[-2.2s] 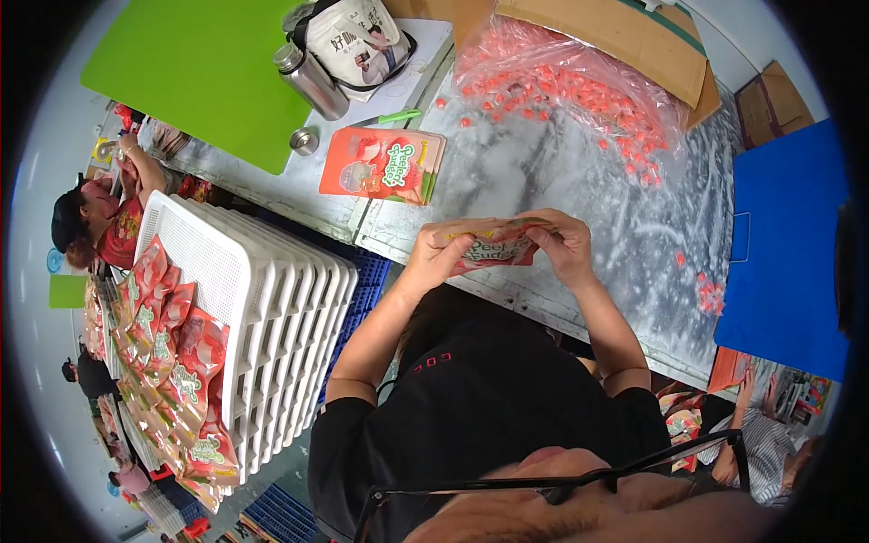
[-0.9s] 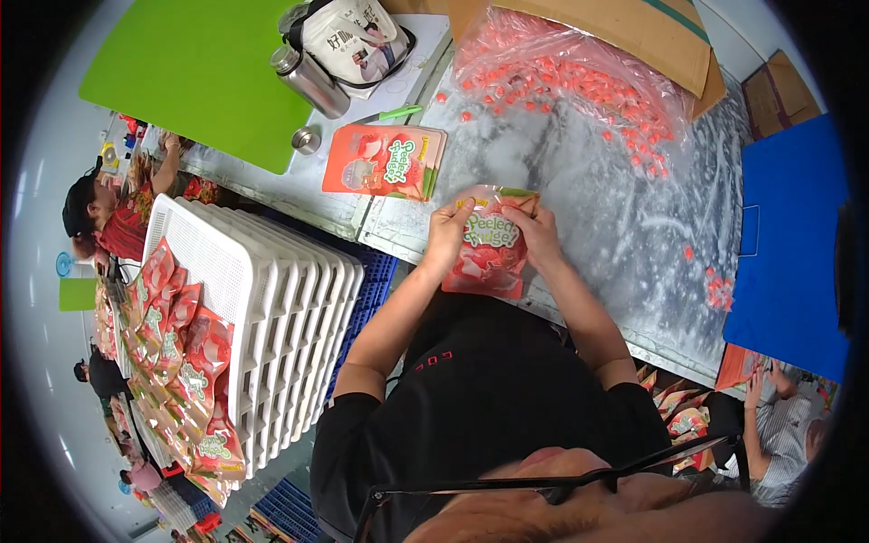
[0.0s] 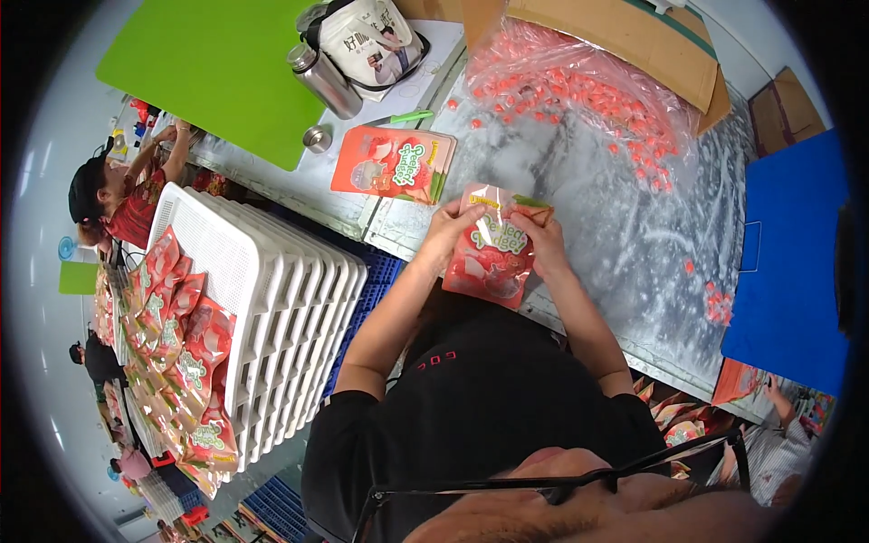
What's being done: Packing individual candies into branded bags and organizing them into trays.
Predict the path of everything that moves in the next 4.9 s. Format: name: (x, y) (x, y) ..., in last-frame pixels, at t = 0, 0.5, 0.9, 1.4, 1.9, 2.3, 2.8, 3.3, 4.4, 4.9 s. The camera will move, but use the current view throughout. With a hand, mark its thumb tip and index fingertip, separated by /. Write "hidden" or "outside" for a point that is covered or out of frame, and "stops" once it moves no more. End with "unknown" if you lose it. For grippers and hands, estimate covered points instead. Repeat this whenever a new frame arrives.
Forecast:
red Peeled Fudge candy bag: (496, 246) (495, 256) (486, 248) (449, 248) (191, 340) (198, 328) stops
red Peeled Fudge candy bag: (394, 163) (394, 163) (394, 163) (394, 163) (394, 163) (394, 163) (394, 163) (392, 161) (440, 213) (468, 250)
left hand: (480, 212)/(472, 200) (483, 223)/(491, 217) (471, 218)/(481, 210) (410, 207)/(433, 207) (169, 349)/(150, 365) (226, 294)/(209, 295) (388, 191)/(373, 183) (434, 179)/(425, 181) (474, 217)/(468, 227) (489, 276)/(489, 231)
right hand: (515, 215)/(511, 209) (509, 225)/(503, 218) (510, 218)/(502, 212) (505, 192)/(492, 190) (511, 193)/(498, 194) (526, 204)/(518, 204) (521, 203)/(514, 204) (603, 102)/(618, 101) (484, 248)/(480, 234) (469, 284)/(461, 270)

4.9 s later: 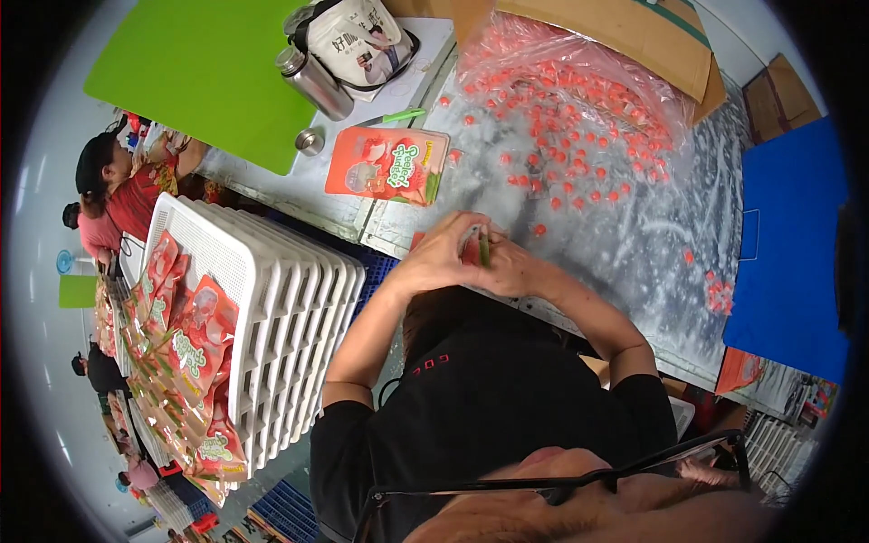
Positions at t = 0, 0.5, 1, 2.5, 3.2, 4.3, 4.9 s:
red Peeled Fudge candy bag: (466, 248) (450, 297) (449, 291) (417, 243) (439, 240) (472, 224) (436, 221)
left hand: (488, 273)/(486, 228) (455, 291)/(463, 244) (452, 293)/(453, 246) (434, 262)/(424, 218) (473, 264)/(465, 219) (484, 253)/(467, 206) (449, 241)/(415, 198)
right hand: (467, 282)/(459, 268) (459, 184)/(456, 167) (490, 233)/(486, 207) (481, 252)/(485, 216) (478, 220)/(486, 212) (553, 174)/(528, 173) (542, 200)/(541, 178)

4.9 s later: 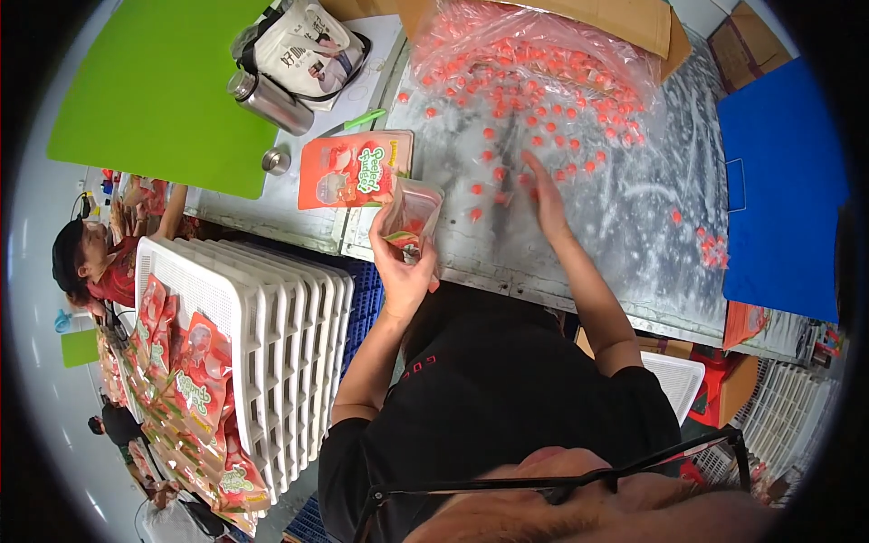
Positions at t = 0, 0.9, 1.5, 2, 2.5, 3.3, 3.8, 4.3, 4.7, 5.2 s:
red Peeled Fudge candy bag: (411, 221) (388, 223) (373, 223) (406, 225) (420, 227) (414, 224) (416, 216) (415, 216) (417, 214) (444, 214)
handful of wrapped red candies: (492, 187) (469, 209) (471, 203) (474, 196) hidden hidden hidden hidden hidden hidden
left hand: (428, 240)/(386, 203) (407, 241)/(362, 209) (395, 240)/(346, 213) (437, 242)/(409, 205) (450, 242)/(419, 202) (432, 242)/(388, 206) (434, 242)/(391, 204) (431, 242)/(389, 203) (433, 241)/(391, 203) (459, 239)/(422, 200)
right hand: (517, 182)/(513, 160) (474, 216)/(468, 185) (434, 242)/(424, 221) (457, 198)/(454, 187) (429, 190)/(427, 185) (492, 145)/(505, 121) (551, 180)/(555, 160) (556, 189)/(554, 172) (503, 220)/(504, 183) (499, 195)/(498, 188)

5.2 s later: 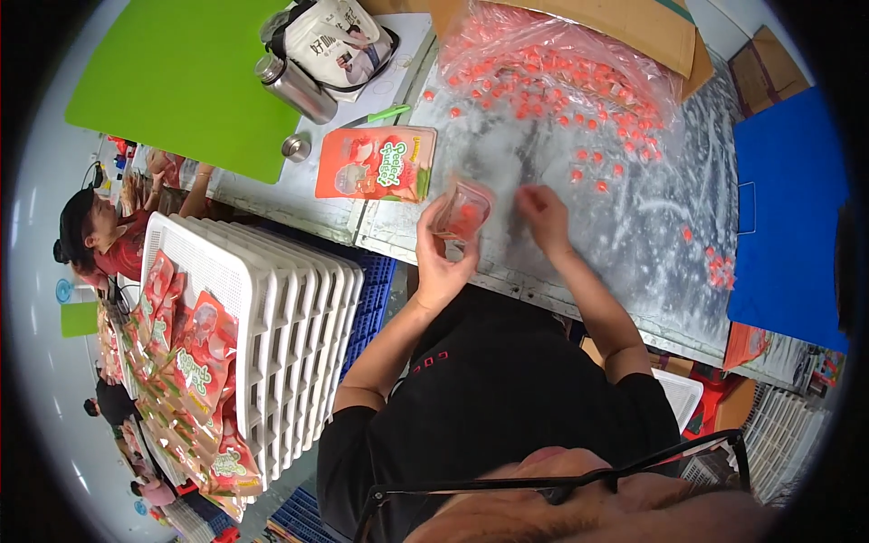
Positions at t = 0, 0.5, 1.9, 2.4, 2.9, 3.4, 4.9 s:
red Peeled Fudge candy bag: (462, 213) (485, 206) (483, 223) (482, 221) (490, 219) (488, 239) (488, 243)
left hand: (475, 239)/(441, 197) (504, 236)/(481, 188) (494, 248)/(490, 200) (486, 236)/(491, 198) (472, 236)/(479, 210) (464, 227)/(475, 216) (456, 206)/(475, 208)
right hand: (516, 199)/(515, 192) (561, 154)/(537, 149) (506, 256)/(505, 251) (519, 240)/(518, 239) (520, 214)/(512, 189) (513, 216)/(506, 206) (497, 206)/(496, 199)

